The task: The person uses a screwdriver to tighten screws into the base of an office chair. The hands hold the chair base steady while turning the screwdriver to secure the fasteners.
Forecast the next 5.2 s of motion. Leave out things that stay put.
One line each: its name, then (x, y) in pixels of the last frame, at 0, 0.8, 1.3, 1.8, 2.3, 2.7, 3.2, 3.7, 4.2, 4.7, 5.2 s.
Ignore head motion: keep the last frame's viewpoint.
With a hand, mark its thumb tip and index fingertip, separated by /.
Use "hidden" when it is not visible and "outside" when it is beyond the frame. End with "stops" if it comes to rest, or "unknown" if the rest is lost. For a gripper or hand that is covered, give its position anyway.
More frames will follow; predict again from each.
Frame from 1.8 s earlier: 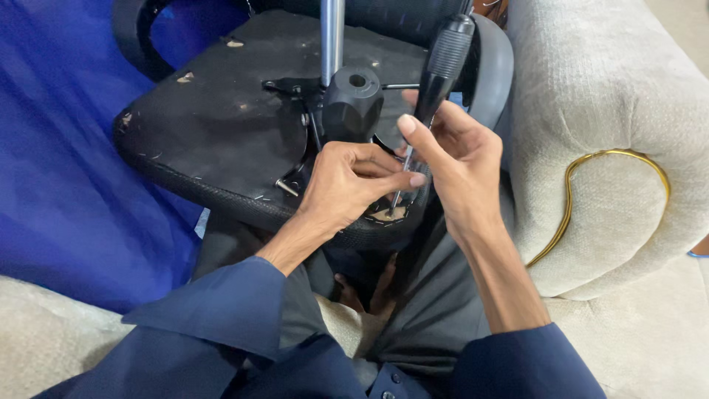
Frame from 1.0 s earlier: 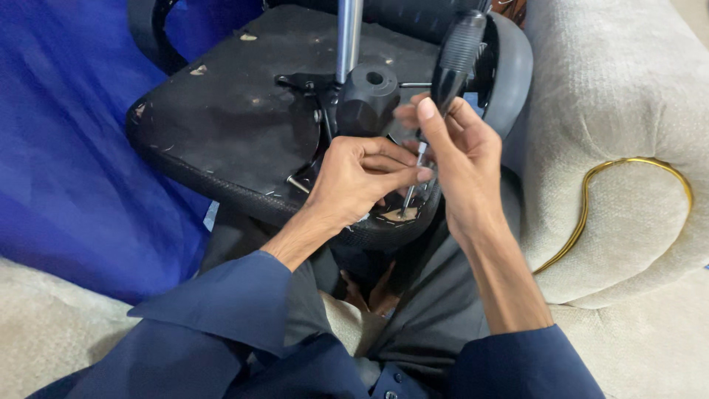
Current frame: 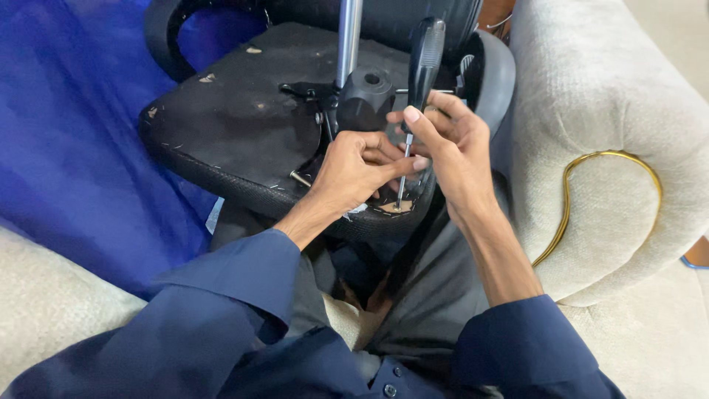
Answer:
black-handled screwdriver: (418, 100) (424, 107) (417, 103) (418, 102) (420, 108) (418, 108) (422, 108) (418, 109) (418, 107) (412, 110) (404, 112)
left hand: (419, 166)/(405, 169) (416, 173)/(406, 179) (413, 168)/(414, 167) (409, 164)/(421, 159) (417, 178)/(406, 173) (408, 165)/(420, 161) (413, 177)/(403, 168) (405, 165)/(415, 159) (411, 173)/(402, 167) (404, 174)/(408, 162) (408, 170)/(416, 155)
right hand: (413, 109)/(413, 96) (402, 118)/(405, 104) (414, 109)/(402, 100) (408, 117)/(409, 101) (402, 122)/(405, 97) (411, 111)/(415, 80) (400, 121)/(405, 102) (411, 120)/(415, 88) (405, 119)/(411, 115) (407, 118)/(399, 100) (408, 117)/(404, 96)

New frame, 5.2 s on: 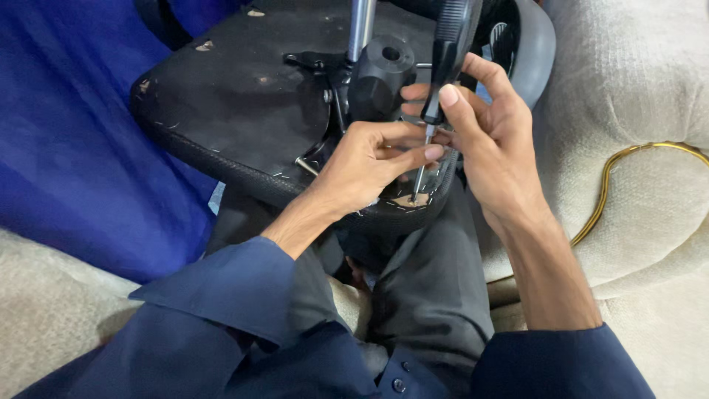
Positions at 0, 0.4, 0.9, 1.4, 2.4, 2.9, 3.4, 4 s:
black-handled screwdriver: (441, 82) (454, 85) (441, 86) (469, 82) (462, 84) (463, 86) (470, 88) (459, 84)
left hand: (440, 153)/(448, 136) (441, 167)/(433, 152) (431, 153)/(438, 147) (438, 138)/(453, 124) (444, 126)/(457, 117) (465, 146)/(452, 141) (464, 149)/(447, 156) (462, 114)/(475, 103)
right hand: (449, 88)/(443, 62) (428, 91)/(431, 70) (467, 79)/(434, 70) (468, 85)/(451, 64) (460, 93)/(462, 50) (455, 102)/(464, 80) (462, 97)/(465, 57) (482, 79)/(507, 0)

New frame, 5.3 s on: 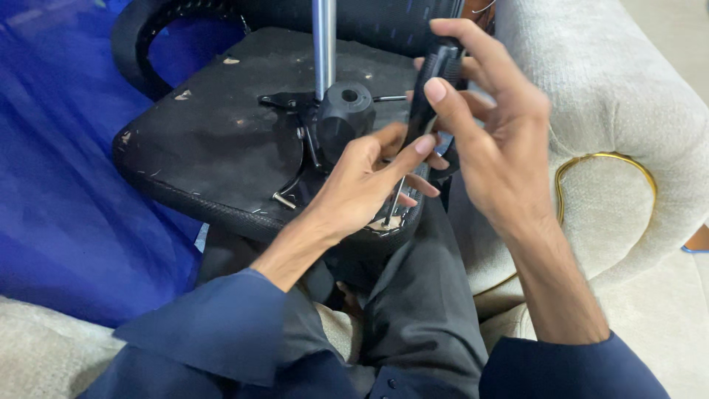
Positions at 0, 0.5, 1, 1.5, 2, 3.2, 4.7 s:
black-handled screwdriver: (422, 115) (434, 121) (437, 118) (428, 117) (428, 120) (396, 119) (387, 119)
left hand: (427, 143)/(438, 146) (447, 165)/(428, 150) (419, 156)/(425, 136) (419, 154)/(432, 141) (439, 163)/(408, 155) (397, 180)/(400, 166) (393, 185)/(397, 174)
right hand: (431, 89)/(444, 27) (428, 87)/(452, 26) (460, 93)/(477, 35) (439, 100)/(464, 25) (438, 90)/(447, 56) (384, 131)/(380, 115) (377, 137)/(378, 126)

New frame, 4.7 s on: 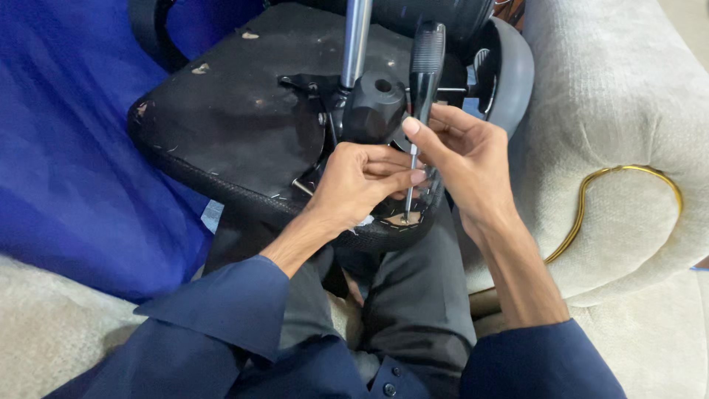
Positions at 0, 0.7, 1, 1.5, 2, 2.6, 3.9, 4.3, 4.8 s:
black-handled screwdriver: (420, 109) (416, 107) (421, 107) (429, 100) (435, 102) (451, 99) (442, 119) (418, 133) (438, 122)
black chair base mechanism with knob and metal cylinder: (353, 110) (353, 110) (355, 109) (363, 117) (366, 124) stops
silver bolt: (302, 187) (302, 187) (302, 187) (302, 187) (302, 187) (302, 187) (364, 202) (368, 205) (367, 207)
left hand: (419, 177)/(422, 166) (395, 149)/(400, 148) (394, 145)/(342, 85) (399, 153)/(369, 96) (403, 163)/(368, 105) (365, 104)/(358, 84) (361, 210)/(351, 194) (369, 214)/(359, 203) (366, 210)/(360, 209)
right hand: (410, 127)/(409, 115) (401, 120)/(407, 108) (420, 102)/(404, 111) (437, 93)/(415, 108) (442, 97)/(416, 106) (467, 95)/(431, 89) (412, 95)/(404, 127) (377, 121)/(409, 130) (405, 103)/(409, 131)

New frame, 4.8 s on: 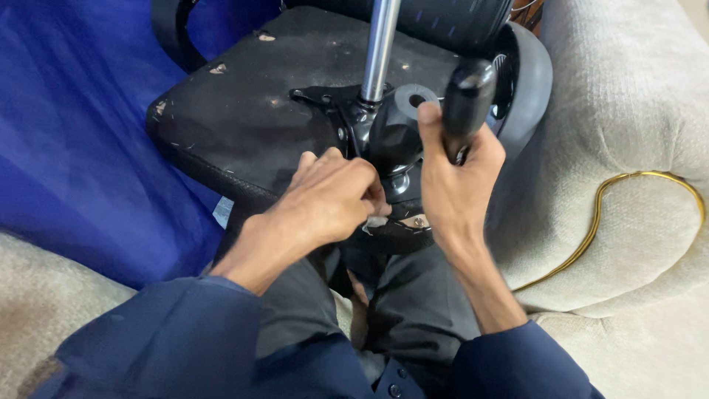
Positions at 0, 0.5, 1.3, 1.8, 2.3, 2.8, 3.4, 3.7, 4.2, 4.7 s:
black-handled screwdriver: (460, 124) (500, 118) (498, 119) (497, 118) (473, 109) (468, 108) (481, 111) stops
silver bolt: (383, 208) (329, 146) (333, 150) stops
left hand: (382, 211)/(376, 210) (333, 142)/(323, 140) (418, 196)/(418, 175) (428, 197)/(439, 181) (437, 197)/(438, 182) (439, 199)/(437, 189) (449, 190)/(457, 178) (453, 197)/(449, 182) (450, 195)/(441, 185) (446, 190)/(450, 179)
right hand: (426, 104)/(429, 132) (526, 98)/(478, 97) (521, 105)/(474, 106) (515, 109)/(473, 106) (472, 113)/(452, 96) (457, 129)/(459, 109) (476, 135)/(461, 113) (458, 145)/(470, 115) (457, 143)/(464, 125) (471, 139)/(461, 114)

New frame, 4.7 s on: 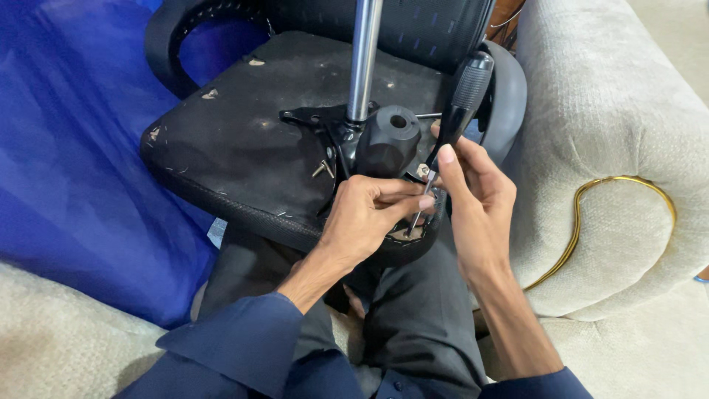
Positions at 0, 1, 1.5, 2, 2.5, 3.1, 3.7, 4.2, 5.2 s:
black-handled screwdriver: (451, 131) (456, 131) (454, 128) (465, 135) (452, 126) (449, 125) (457, 127) stops
left hand: (427, 201)/(431, 191) (431, 202)/(431, 188) (425, 197)/(430, 185) (435, 207)/(428, 195) (429, 191)/(440, 190) (426, 191)/(434, 184) (433, 194)/(431, 185) (434, 196)/(428, 184) (442, 193)/(432, 186)
right hand: (446, 154)/(436, 131) (471, 144)/(441, 131) (458, 147)/(436, 137) (454, 148)/(448, 139) (464, 142)/(453, 128) (453, 148)/(448, 122) (448, 148)/(450, 126) (437, 150)/(432, 134) (440, 141)/(444, 129)

